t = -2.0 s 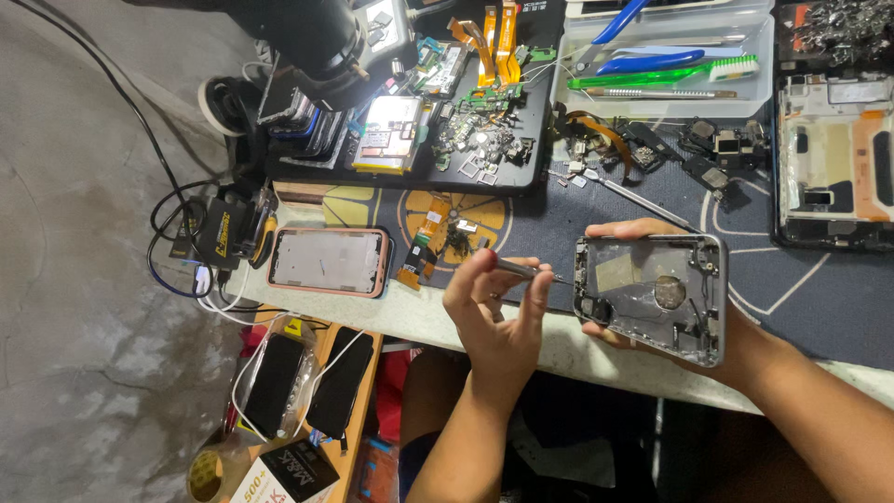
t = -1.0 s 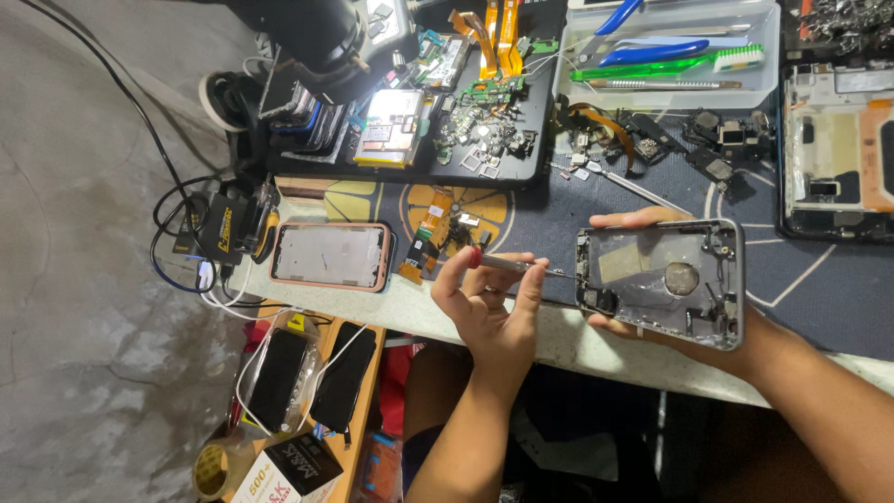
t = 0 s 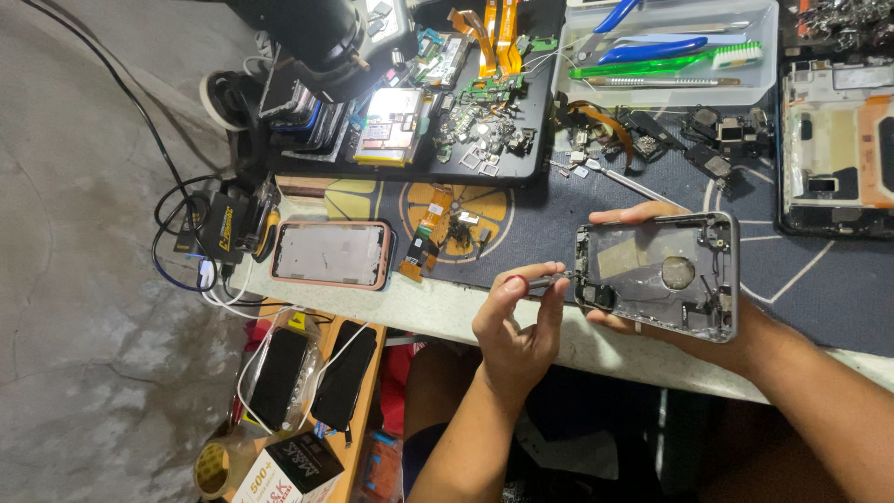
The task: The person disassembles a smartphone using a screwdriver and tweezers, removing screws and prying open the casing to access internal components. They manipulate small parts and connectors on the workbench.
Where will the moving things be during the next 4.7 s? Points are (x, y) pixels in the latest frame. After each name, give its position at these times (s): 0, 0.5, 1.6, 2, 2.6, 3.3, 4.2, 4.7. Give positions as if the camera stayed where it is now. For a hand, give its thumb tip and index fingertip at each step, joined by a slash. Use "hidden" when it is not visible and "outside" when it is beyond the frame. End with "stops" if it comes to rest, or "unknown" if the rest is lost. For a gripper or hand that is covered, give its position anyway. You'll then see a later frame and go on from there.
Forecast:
opened gray smartphone housing: (655, 275) (654, 258) (655, 254) (653, 255) (660, 252) (656, 242) (609, 287) (609, 287)
silver precision screwdriver with red cap: (539, 282) (598, 253) hidden hidden (523, 240) (494, 242) (540, 251) (543, 253)
left hand: (564, 284)/(518, 280) (578, 275)/(610, 245) (611, 261)/(636, 221) (606, 262)/(625, 216) (530, 241)/(471, 199) (496, 242)/(444, 227) (543, 251)/(484, 233) (549, 253)/(489, 234)
right hand: (598, 322)/(613, 227) (597, 320)/(588, 263) (599, 323)/(606, 198) (598, 321)/(593, 258) (591, 309)/(594, 243) (700, 227)/(722, 185) (633, 281)/(634, 266) (606, 279)/(609, 267)

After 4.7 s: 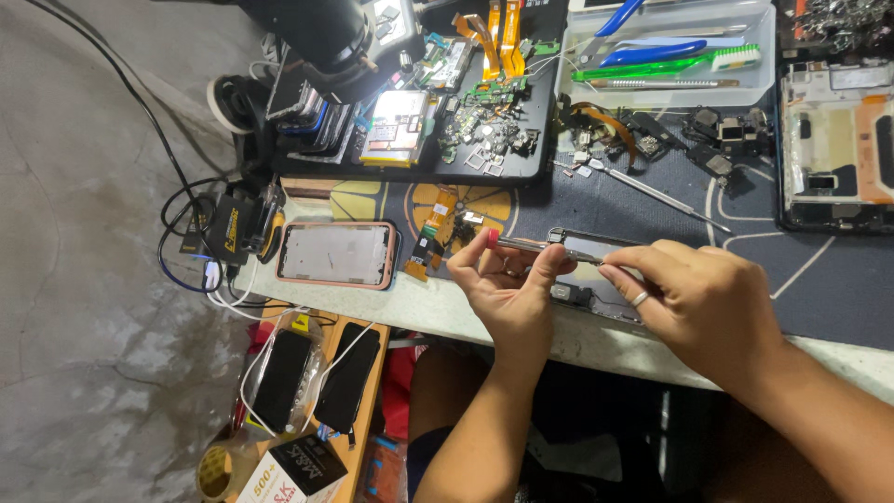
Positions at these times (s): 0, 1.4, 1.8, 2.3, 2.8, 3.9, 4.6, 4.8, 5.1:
opened gray smartphone housing: (603, 279) (653, 268) (662, 273) (666, 272) (662, 271) (661, 278) (651, 286) stops
silver precision screwdriver with red cap: (548, 250) (534, 313) (494, 252) (555, 289) (551, 290) (544, 296) stops
left hand: (554, 250)/(494, 232) (522, 316)/(529, 310) (500, 264)/(482, 267) (557, 296)/(555, 268) (555, 297)/(557, 271) (549, 302)/(557, 274) stops
right hand: (610, 276)/(613, 264) (578, 288)/(579, 276) (597, 286)/(573, 273) (584, 280)/(575, 268) (577, 285)/(575, 263) (594, 310)/(607, 283) (608, 309)/(598, 271) (613, 305)/(591, 269) (619, 305)/(593, 277)

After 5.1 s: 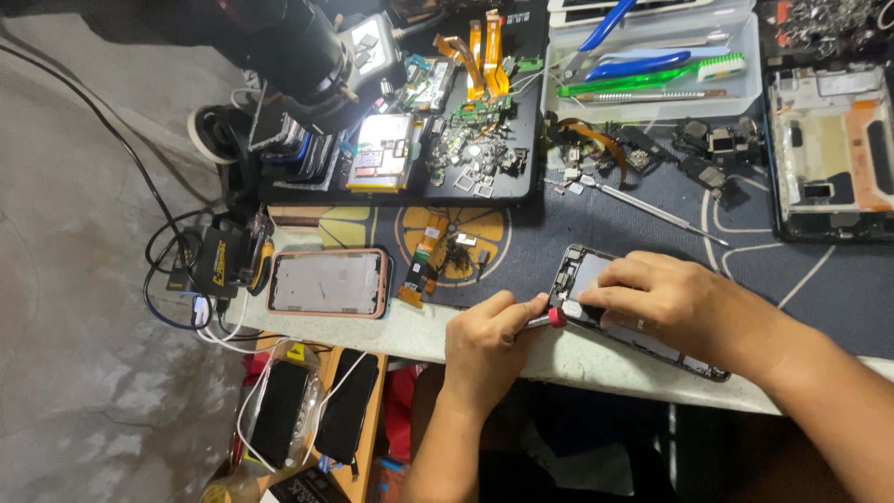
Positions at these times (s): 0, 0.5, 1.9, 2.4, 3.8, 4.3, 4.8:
silver precision screwdriver with red cap: (538, 321) (539, 324) (535, 323) (535, 326) (501, 330) (487, 288) (497, 336)
left hand: (535, 324)/(546, 295) (536, 324)/(543, 299) (534, 325)/(542, 298) (532, 323)/(543, 300) (524, 302)/(525, 306) (498, 268)/(513, 284) (523, 296)/(527, 305)
right hand: (612, 326)/(584, 300) (616, 336)/(578, 329) (586, 335)/(591, 314) (588, 332)/(597, 296) (591, 330)/(588, 287) stops

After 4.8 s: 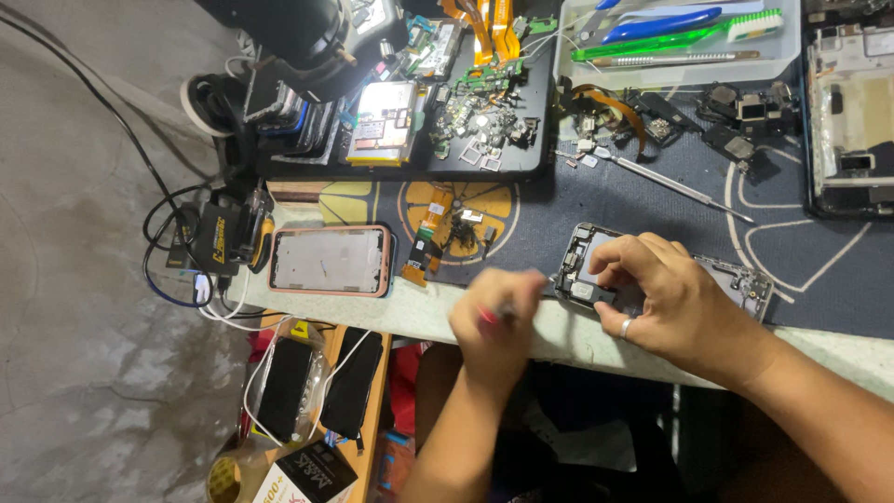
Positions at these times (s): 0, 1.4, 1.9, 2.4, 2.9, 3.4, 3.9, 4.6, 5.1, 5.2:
silver precision screwdriver with red cap: (503, 313) (495, 258) (494, 267) (496, 258) (491, 287) (500, 301) (501, 257) (501, 288) (505, 272) (504, 267)
left hand: (531, 271)/(536, 281) (508, 240)/(521, 254) (514, 250)/(525, 267) (513, 243)/(525, 256) (506, 266)/(519, 284) (529, 278)/(532, 285) (528, 236)/(534, 262) (527, 262)/(532, 278) (530, 251)/(539, 272) (525, 246)/(537, 269)
right hand: (602, 307)/(599, 267) (600, 310)/(607, 266) (602, 307)/(600, 263) (604, 312)/(602, 268) (607, 306)/(605, 265) (606, 313)/(606, 273) (608, 314)/(604, 273) (604, 314)/(604, 274) (606, 312)/(595, 274) (607, 315)/(579, 270)

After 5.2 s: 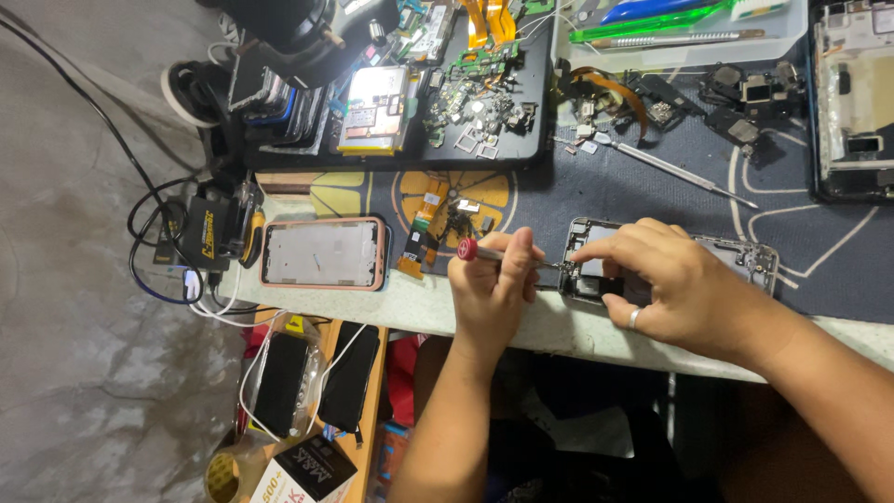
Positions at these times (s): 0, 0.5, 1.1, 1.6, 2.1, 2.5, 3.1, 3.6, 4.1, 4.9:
silver precision screwdriver with red cap: (506, 257) (498, 276) (516, 294) (530, 277) (493, 263) (495, 268) (497, 311) (516, 283) (545, 288) (537, 284)
left hand: (527, 235)/(539, 258) (515, 247)/(527, 269) (546, 263)/(539, 279) (558, 259)/(549, 269) (504, 242)/(520, 260) (507, 251)/(521, 264) (521, 300)/(531, 290) (494, 299)/(504, 288) (520, 301)/(542, 283) (544, 327)/(533, 305)

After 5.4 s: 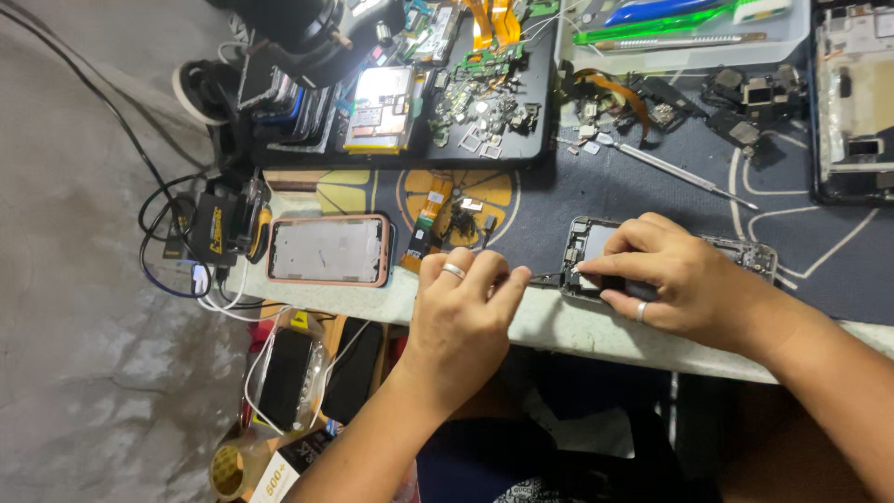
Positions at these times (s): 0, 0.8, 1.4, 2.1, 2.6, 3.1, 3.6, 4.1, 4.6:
opened gray smartphone housing: (668, 265) (657, 266) (661, 266) (671, 275) (667, 282) (670, 291) (649, 295) (653, 304) (657, 308)
silver precision screwdriver with red cap: (531, 279) (525, 291) (520, 300) (542, 292) (538, 295) (540, 295) (540, 294) (539, 298) (515, 272)
left hand: (506, 294)/(524, 268) (514, 310)/(513, 282) (502, 317)/(521, 290) (543, 294)/(545, 288) (555, 296)/(528, 301) (556, 297)/(527, 302) (556, 297)/(526, 300) (551, 300)/(529, 300) (508, 292)/(493, 271)
right hand: (607, 302)/(583, 268) (600, 302)/(583, 274) (592, 286)/(584, 263) (587, 281)/(588, 274) (591, 357)/(577, 298) (586, 365)/(581, 294) (657, 374)/(633, 277) (688, 375)/(640, 279) (682, 386)/(657, 285)

